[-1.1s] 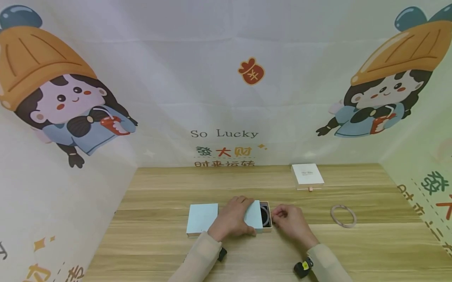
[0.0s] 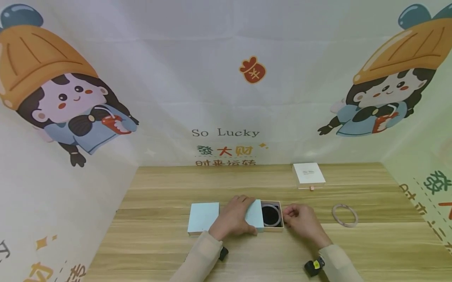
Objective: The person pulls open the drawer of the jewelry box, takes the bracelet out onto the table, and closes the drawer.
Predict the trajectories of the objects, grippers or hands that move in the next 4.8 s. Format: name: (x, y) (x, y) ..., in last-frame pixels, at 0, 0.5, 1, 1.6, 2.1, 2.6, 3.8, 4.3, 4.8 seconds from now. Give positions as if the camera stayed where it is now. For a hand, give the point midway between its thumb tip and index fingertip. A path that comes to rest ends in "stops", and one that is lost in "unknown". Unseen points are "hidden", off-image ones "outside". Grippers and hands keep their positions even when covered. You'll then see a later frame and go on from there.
right hand: (275, 212) (279, 212) (279, 207) (265, 207) (256, 209) (255, 210) (256, 211) (255, 210) (258, 204)

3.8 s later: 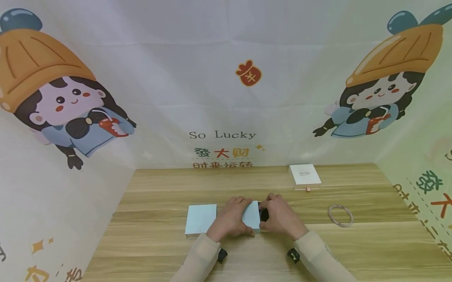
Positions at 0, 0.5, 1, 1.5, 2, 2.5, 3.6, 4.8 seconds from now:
pale translucent bangle bracelet: (267, 215) (267, 213) (271, 211) (303, 210) (329, 223) (349, 239) (353, 245) (355, 246)
right hand: (253, 212) (252, 211) (255, 205) (284, 203) (308, 213) (325, 228) (320, 218) (277, 208)

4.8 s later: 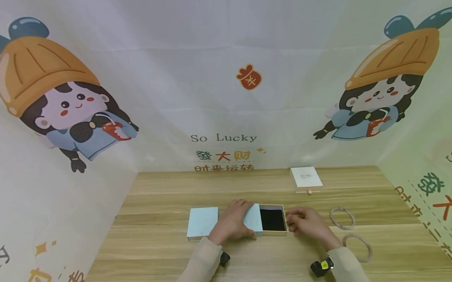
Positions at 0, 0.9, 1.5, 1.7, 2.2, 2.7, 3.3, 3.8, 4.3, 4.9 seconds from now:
light blue jewelry box: (258, 219) (257, 219) (255, 219) (254, 219) (251, 220) stops
left hand: (247, 213) (248, 213) (248, 213) (248, 213) (248, 213) (248, 214) (244, 207) (234, 214) (234, 216) (233, 209)
right hand: (278, 211) (274, 213) (270, 212) (268, 213) (258, 215) (254, 214) (255, 206) (250, 203) (250, 208) (257, 213)

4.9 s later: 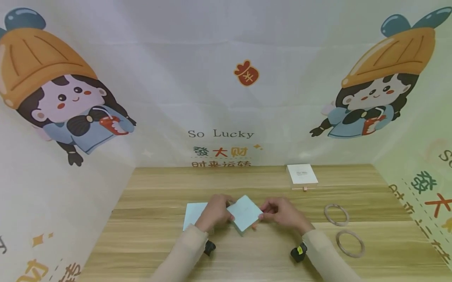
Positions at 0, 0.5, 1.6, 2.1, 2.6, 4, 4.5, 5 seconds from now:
left hand: (229, 205) (227, 200) (242, 192) (265, 181) (280, 180) (281, 175) (273, 173) (277, 169)
right hand: (253, 209) (248, 218) (269, 191) (292, 171) (294, 165) (293, 170) (298, 178) (300, 183)

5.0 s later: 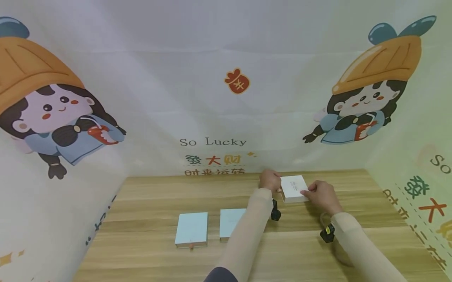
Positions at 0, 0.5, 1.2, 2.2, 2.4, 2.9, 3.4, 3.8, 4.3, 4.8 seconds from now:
white jewelry box: (295, 188) (295, 189) (292, 189) (292, 189) (292, 188) (291, 189) (289, 189) (288, 189) stops
left hand: (272, 176) (270, 173) (268, 184) (271, 188) (271, 188) (269, 188) (264, 188) (262, 188) (257, 188) (253, 189)
right hand: (295, 189) (290, 183) (279, 186) stops

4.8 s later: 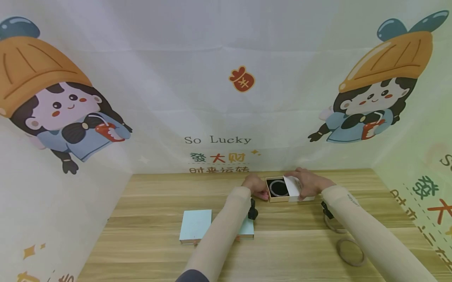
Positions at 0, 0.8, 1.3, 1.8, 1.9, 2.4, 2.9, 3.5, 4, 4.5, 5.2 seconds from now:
pale translucent bangle bracelet: (279, 188) (279, 188) (279, 188) (279, 188) (279, 188) (281, 186) (283, 186) (285, 186) (283, 186) (281, 184) (292, 205)
left hand: (257, 188) (254, 187) (253, 187) (264, 176) (268, 178) (273, 182) (273, 185) (272, 187) (273, 186) (272, 183) (281, 202)

